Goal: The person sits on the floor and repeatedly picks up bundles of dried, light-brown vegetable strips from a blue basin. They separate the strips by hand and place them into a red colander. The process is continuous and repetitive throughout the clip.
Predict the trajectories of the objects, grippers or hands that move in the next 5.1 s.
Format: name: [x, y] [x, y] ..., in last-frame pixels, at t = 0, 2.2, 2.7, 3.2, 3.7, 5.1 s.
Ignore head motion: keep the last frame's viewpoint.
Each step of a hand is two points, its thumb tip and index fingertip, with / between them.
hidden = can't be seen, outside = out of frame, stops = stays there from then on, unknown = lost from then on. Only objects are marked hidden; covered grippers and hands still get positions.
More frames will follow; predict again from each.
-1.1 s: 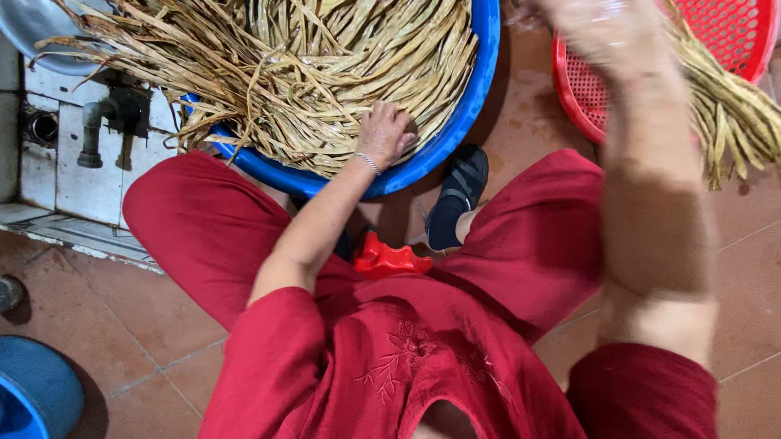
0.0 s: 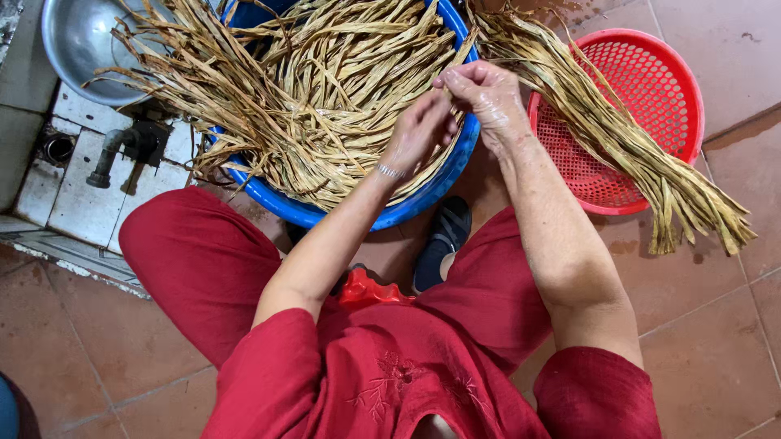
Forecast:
small bunch of light-brown dried strips: [456, 66] hidden [479, 118] [486, 117] [486, 115] [458, 77]
left hand: [444, 98]/[454, 103] [344, 161]/[351, 155] [339, 94]/[341, 99] [208, 64]/[175, 49] [342, 121]/[344, 114] [409, 136]/[405, 109]

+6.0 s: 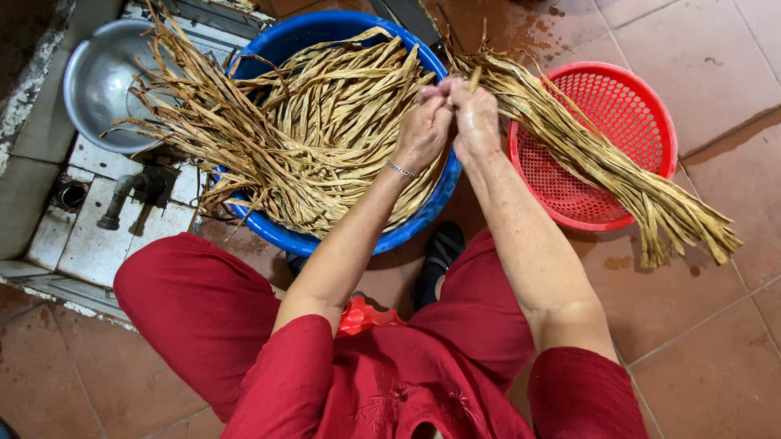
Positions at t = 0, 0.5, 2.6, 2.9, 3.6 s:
small bunch of light-brown dried strips: [449, 112] [485, 133] hidden [493, 107] [469, 87]
left hand: [449, 106]/[451, 114] [458, 162]/[453, 165] [402, 205]/[406, 196] [376, 190]/[372, 191] [466, 82]/[469, 85]
right hand: [461, 78]/[445, 85] [553, 55]/[549, 54] unknown

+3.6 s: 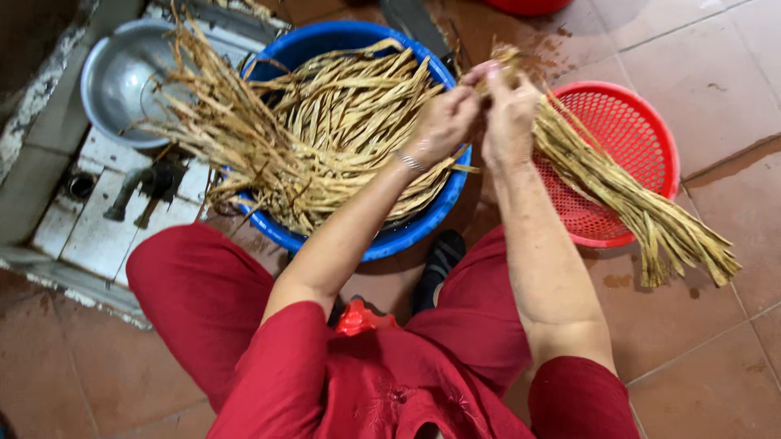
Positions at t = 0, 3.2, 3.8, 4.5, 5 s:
small bunch of light-brown dried strips: [478, 100] hidden [453, 114] [458, 114] [504, 123]
left hand: [476, 95]/[478, 99] [388, 197]/[389, 200] [411, 144]/[422, 147] [455, 86]/[462, 93] [489, 150]/[483, 153]

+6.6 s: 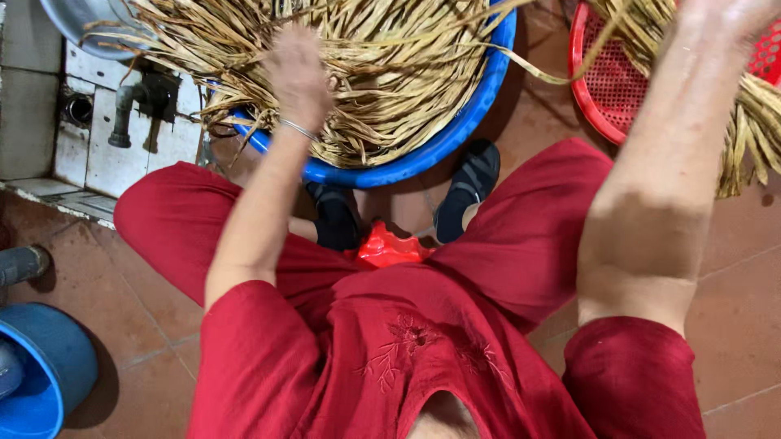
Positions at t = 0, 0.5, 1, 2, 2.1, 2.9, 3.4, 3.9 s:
left hand: [308, 62]/[309, 15] [429, 101]/[426, 92] [334, 84]/[334, 88] [395, 76]/[396, 53] [414, 52]/[404, 15] outside [482, 60]/[477, 71] [447, 118]/[444, 120]

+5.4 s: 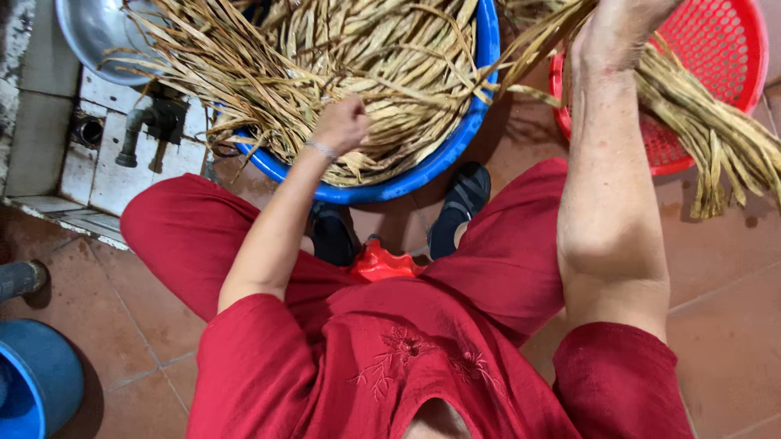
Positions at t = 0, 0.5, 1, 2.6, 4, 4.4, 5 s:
small bunch of light-brown dried strips: hidden [475, 42] [471, 24] [596, 37] [559, 51] [541, 43] [502, 25]
left hand: [366, 117]/[363, 116] [357, 36]/[364, 35] [425, 25]/outside [410, 138]/[408, 138] [418, 134]/[420, 128] [350, 110]/[352, 108] [424, 92]/[428, 57]

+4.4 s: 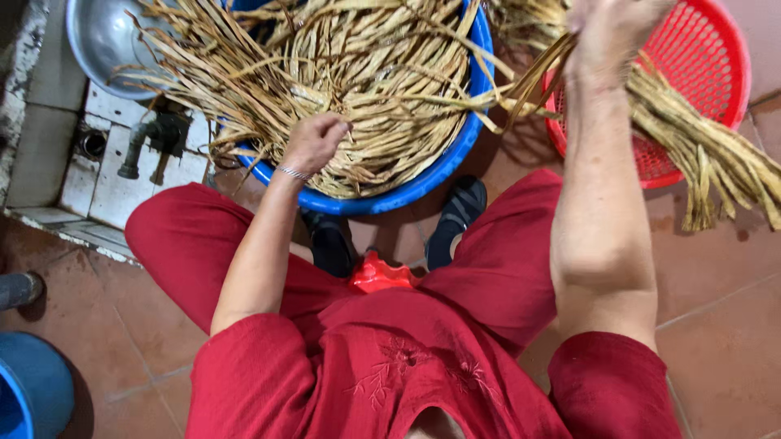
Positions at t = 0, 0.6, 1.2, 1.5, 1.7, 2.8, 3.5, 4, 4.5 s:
small bunch of light-brown dried strips: [533, 65] [495, 49] [477, 50] [532, 27] [560, 32] [637, 72] hidden hidden hidden
left hand: [350, 126]/[352, 124] [421, 110]/[426, 77] outside/[486, 13] [505, 58]/[504, 62] [493, 108]/[489, 110] [345, 146]/[348, 135] [460, 94]/[466, 89] [315, 111]/[335, 78] [329, 141]/[342, 105]

